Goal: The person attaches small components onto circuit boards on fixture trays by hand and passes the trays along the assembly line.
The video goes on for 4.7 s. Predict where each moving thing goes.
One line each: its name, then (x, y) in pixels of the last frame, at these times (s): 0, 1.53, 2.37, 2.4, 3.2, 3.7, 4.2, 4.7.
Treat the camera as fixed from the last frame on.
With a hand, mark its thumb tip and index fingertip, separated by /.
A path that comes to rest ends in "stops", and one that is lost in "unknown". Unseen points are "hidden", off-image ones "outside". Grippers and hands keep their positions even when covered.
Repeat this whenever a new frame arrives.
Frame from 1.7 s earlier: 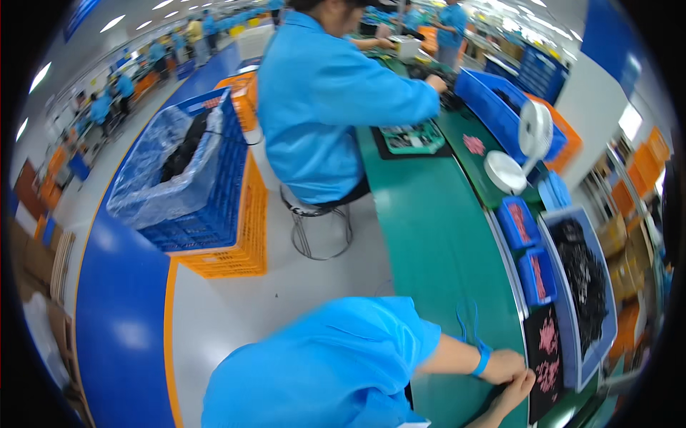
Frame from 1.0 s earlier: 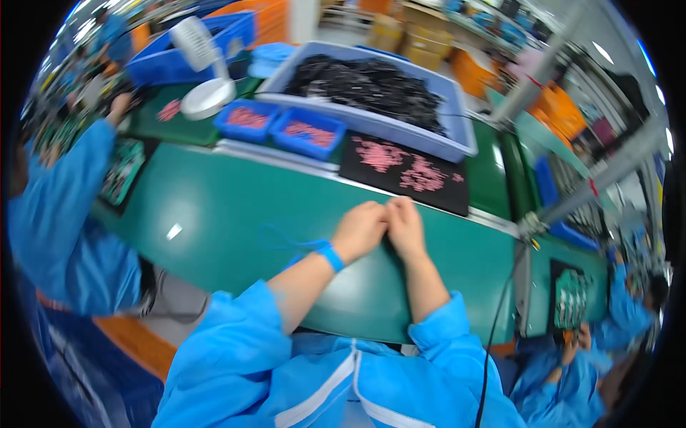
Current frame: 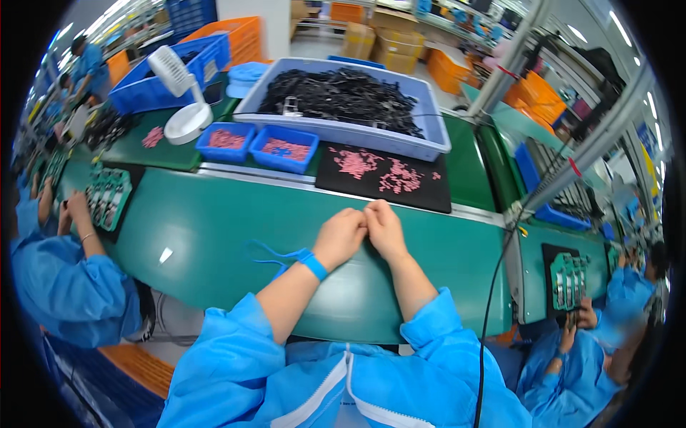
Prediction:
black tray with four green circuit board housings: (109, 198) (109, 198) (109, 198) (109, 198) (182, 228) (243, 243) (318, 283) (337, 278)
left hand: (364, 228)/(363, 226) (240, 280)/(236, 280) (291, 288)/(286, 288) (292, 288)/(288, 288) (133, 205)/(136, 204) (164, 239)/(164, 242) (252, 351)/(254, 350) (308, 377)/(310, 375)
right hand: (366, 210)/(366, 212) (363, 206)/(361, 210) (375, 194)/(374, 196) (376, 194)/(375, 196) (353, 207)/(354, 206) (356, 207)/(355, 207) (384, 196)/(382, 196) (381, 204)/(383, 204)

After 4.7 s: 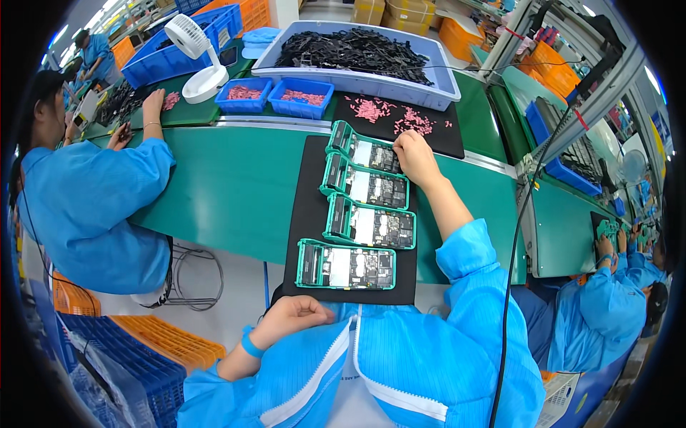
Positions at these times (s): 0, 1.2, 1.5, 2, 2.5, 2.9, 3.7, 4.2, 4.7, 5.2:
left hand: (323, 318)/(325, 316) (366, 133)/(362, 129) (361, 138)/(357, 138) (365, 147)/(365, 146) (365, 155)/(364, 155) (358, 156)/(358, 156) (387, 150)/(384, 149) (383, 179)/(381, 177) (378, 185)/(376, 184) (323, 176)/(324, 170)
right hand: (398, 148)/(399, 148) (394, 152)/(392, 148) (394, 158)/(394, 158) (401, 150)/(394, 147) (396, 152)/(393, 150) (397, 151)/(396, 150) (405, 160)/(393, 150) (414, 157)/(404, 148) (413, 156)/(403, 147) (412, 139)/(412, 138)

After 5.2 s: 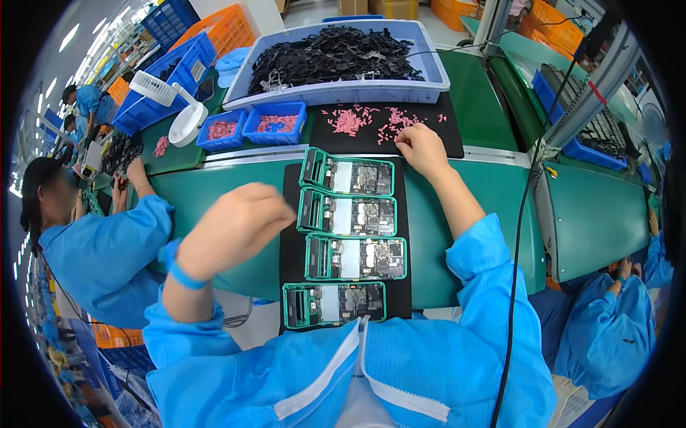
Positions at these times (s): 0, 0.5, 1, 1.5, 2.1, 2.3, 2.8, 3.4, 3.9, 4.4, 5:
left hand: (286, 227)/(286, 221) (355, 145)/(353, 143) (381, 145)/(380, 143) (376, 160)/(374, 156) (379, 235)/(379, 233) (381, 235)/(378, 233) (384, 246)/(380, 246) (376, 243)/(377, 239) (350, 218)/(354, 211) (323, 163)/(326, 154) (352, 135)/(352, 131)
right hand: (403, 143)/(403, 142) (404, 163)/(407, 162) (405, 193)/(408, 192) (405, 190)/(406, 189) (406, 186)/(405, 184) (406, 186)/(405, 185) (415, 194)/(415, 193) (400, 269)/(401, 268) (378, 286)/(378, 285) (387, 297)/(376, 285) (389, 178)/(391, 176)

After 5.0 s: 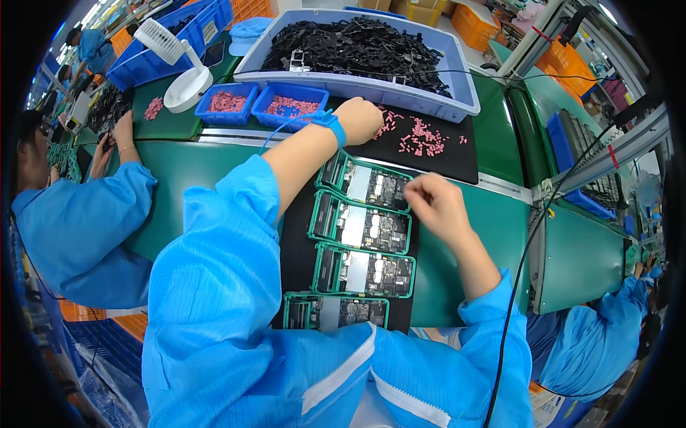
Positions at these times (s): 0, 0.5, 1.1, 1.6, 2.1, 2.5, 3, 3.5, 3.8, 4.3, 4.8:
left hand: (367, 135)/(368, 131) (362, 133)/(361, 131) (376, 142)/(375, 138) (370, 145)/(365, 140) (385, 184)/(384, 183) (383, 188)/(382, 187) (370, 195)/(382, 196) (337, 191)/(353, 180) (303, 204)/(309, 191) (304, 198)/(299, 180) (296, 192)/(285, 169)
right hand: (408, 193)/(409, 191) (381, 139)/(382, 135) (393, 146)/(397, 144) (397, 147)/(401, 146) (424, 201)/(427, 202) (420, 211)/(422, 211) (416, 210)/(419, 210) (396, 235)/(398, 234) (397, 234)/(397, 232) (429, 205)/(424, 196) (421, 181)/(417, 183)

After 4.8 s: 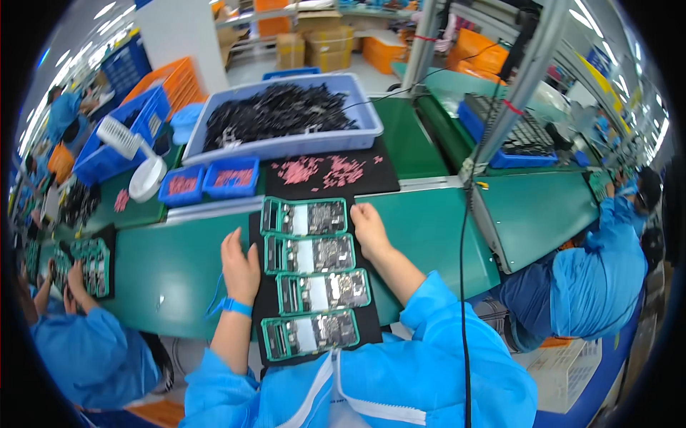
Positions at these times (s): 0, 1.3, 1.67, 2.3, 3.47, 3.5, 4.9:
black tray with four green circuit board housings: (312, 276) (482, 232) (482, 232) (482, 232) (482, 232) (482, 232) hidden
left hand: (252, 247)/(238, 230) (172, 271)/(233, 200) (180, 251)/(235, 179) (326, 162)/(324, 163) (306, 247)/(304, 248) (311, 251)/(309, 253) (316, 224)/(311, 229)
right hand: (354, 207)/(352, 211) (507, 112)/(521, 101) (362, 211)/(367, 189) (339, 184)/(340, 180) (330, 187)/(331, 179) (333, 185)/(332, 174) (315, 222)/(320, 221)

